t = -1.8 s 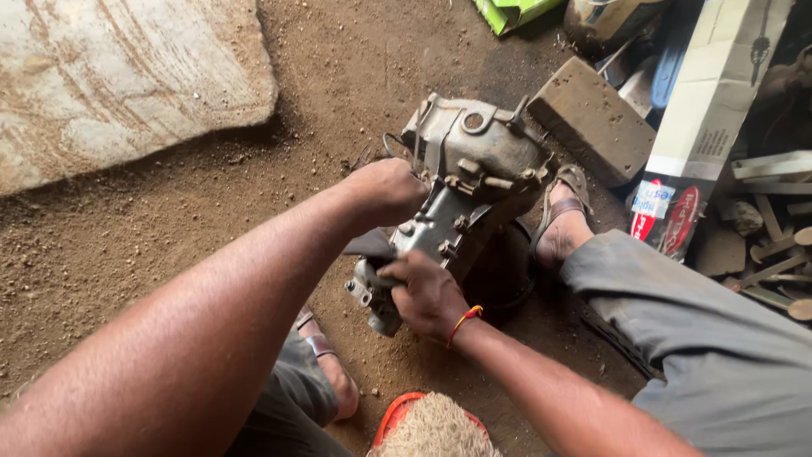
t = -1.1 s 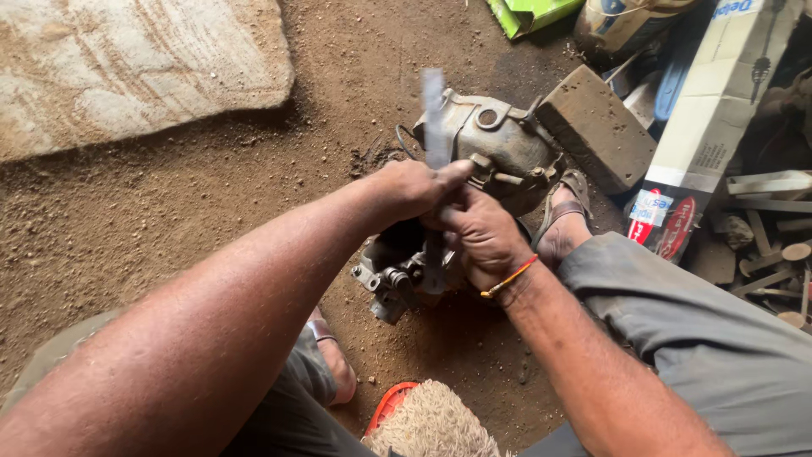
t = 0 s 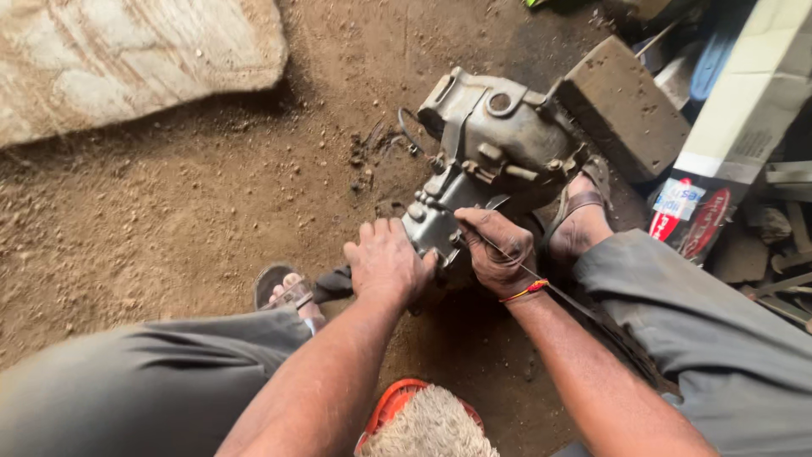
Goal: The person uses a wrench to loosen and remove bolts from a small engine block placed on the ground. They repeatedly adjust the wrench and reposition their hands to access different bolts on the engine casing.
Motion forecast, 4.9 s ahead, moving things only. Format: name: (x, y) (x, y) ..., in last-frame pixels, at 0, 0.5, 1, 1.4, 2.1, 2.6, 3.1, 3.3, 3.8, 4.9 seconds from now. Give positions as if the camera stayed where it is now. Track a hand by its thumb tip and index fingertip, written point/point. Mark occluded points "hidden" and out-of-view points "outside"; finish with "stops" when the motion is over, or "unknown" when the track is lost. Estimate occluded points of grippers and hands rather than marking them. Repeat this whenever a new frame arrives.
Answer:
long flat hacksaw blade: (552, 289) (551, 228) (538, 236) (550, 230) (544, 221) (529, 215) (524, 205) (510, 201) (529, 194) (507, 272)
right hand: (463, 225)/(462, 214) (483, 212)/(484, 204) (474, 217)/(475, 208) (482, 210)/(483, 202) (467, 214)/(464, 207) (460, 216)/(458, 209) (450, 218)/(444, 210) (458, 206)/(451, 200) (468, 210)/(460, 205) (443, 237)/(443, 230)

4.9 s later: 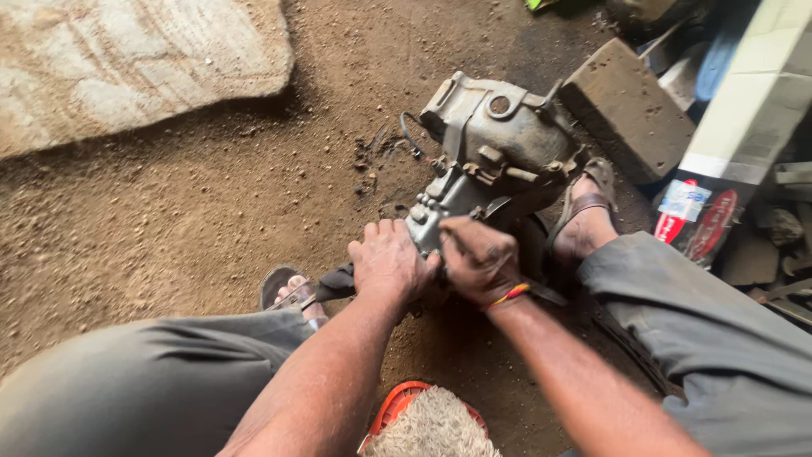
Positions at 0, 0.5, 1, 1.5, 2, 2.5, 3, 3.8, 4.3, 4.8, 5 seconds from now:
long flat hacksaw blade: (507, 268) (494, 272) (511, 268) (534, 214) (550, 205) (522, 234) (543, 218) (506, 208) (571, 231) (518, 236) (507, 237)
left hand: (438, 259)/(399, 234) (436, 261)/(397, 235) (437, 259)/(399, 234) (437, 261)/(399, 236) (438, 258)/(399, 232) (438, 259)/(400, 234) (439, 259)/(399, 233) (423, 254)/(406, 213) (436, 257)/(402, 215) (436, 258)/(404, 224) (437, 258)/(405, 224)
right hand: (443, 233)/(443, 227) (441, 230)/(449, 230) (457, 225)/(462, 224) (469, 213)/(473, 216) (478, 202)/(474, 213) (469, 217)/(469, 215) (472, 213)/(467, 219) (431, 254)/(440, 221) (474, 219)/(476, 216) (466, 189)/(468, 178) (463, 195)/(465, 184)

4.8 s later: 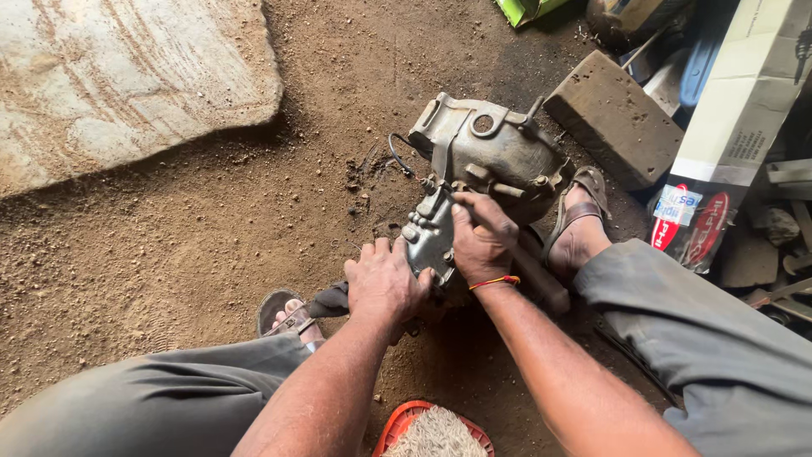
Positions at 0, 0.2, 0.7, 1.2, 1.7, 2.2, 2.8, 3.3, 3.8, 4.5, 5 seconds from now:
long flat hacksaw blade: (510, 250) (499, 251) (503, 272) (516, 244) (503, 259) (520, 231) (540, 202) (516, 270) (543, 214) (530, 217) (541, 209)
right hand: (456, 205)/(457, 194) (454, 212)/(454, 201) (449, 232)/(448, 222) (457, 227)/(455, 220) (449, 234)/(446, 224) (462, 233)/(449, 224) (457, 214)/(453, 207) (462, 234)/(451, 224) (458, 217)/(454, 209) (458, 222)/(455, 213) (457, 211)/(452, 201)

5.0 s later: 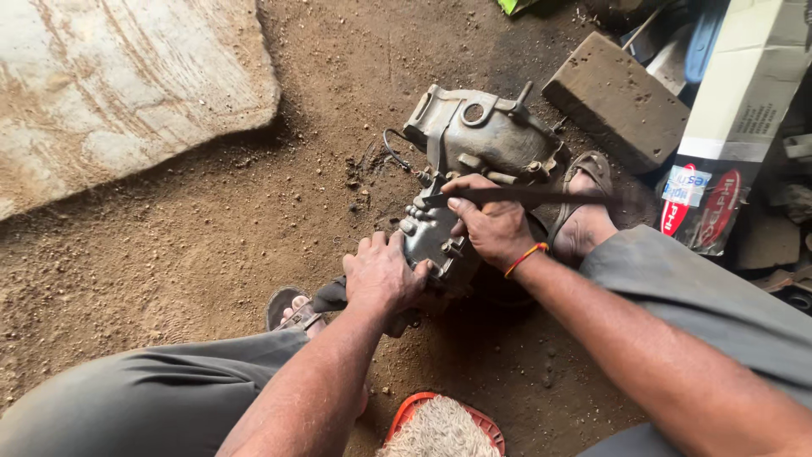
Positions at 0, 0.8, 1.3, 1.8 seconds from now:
long flat hacksaw blade: (533, 196) (495, 237) (511, 235) (461, 254)
right hand: (449, 203)/(443, 193) (438, 222)/(437, 215) (447, 221)/(444, 214) (421, 223)/(413, 211)

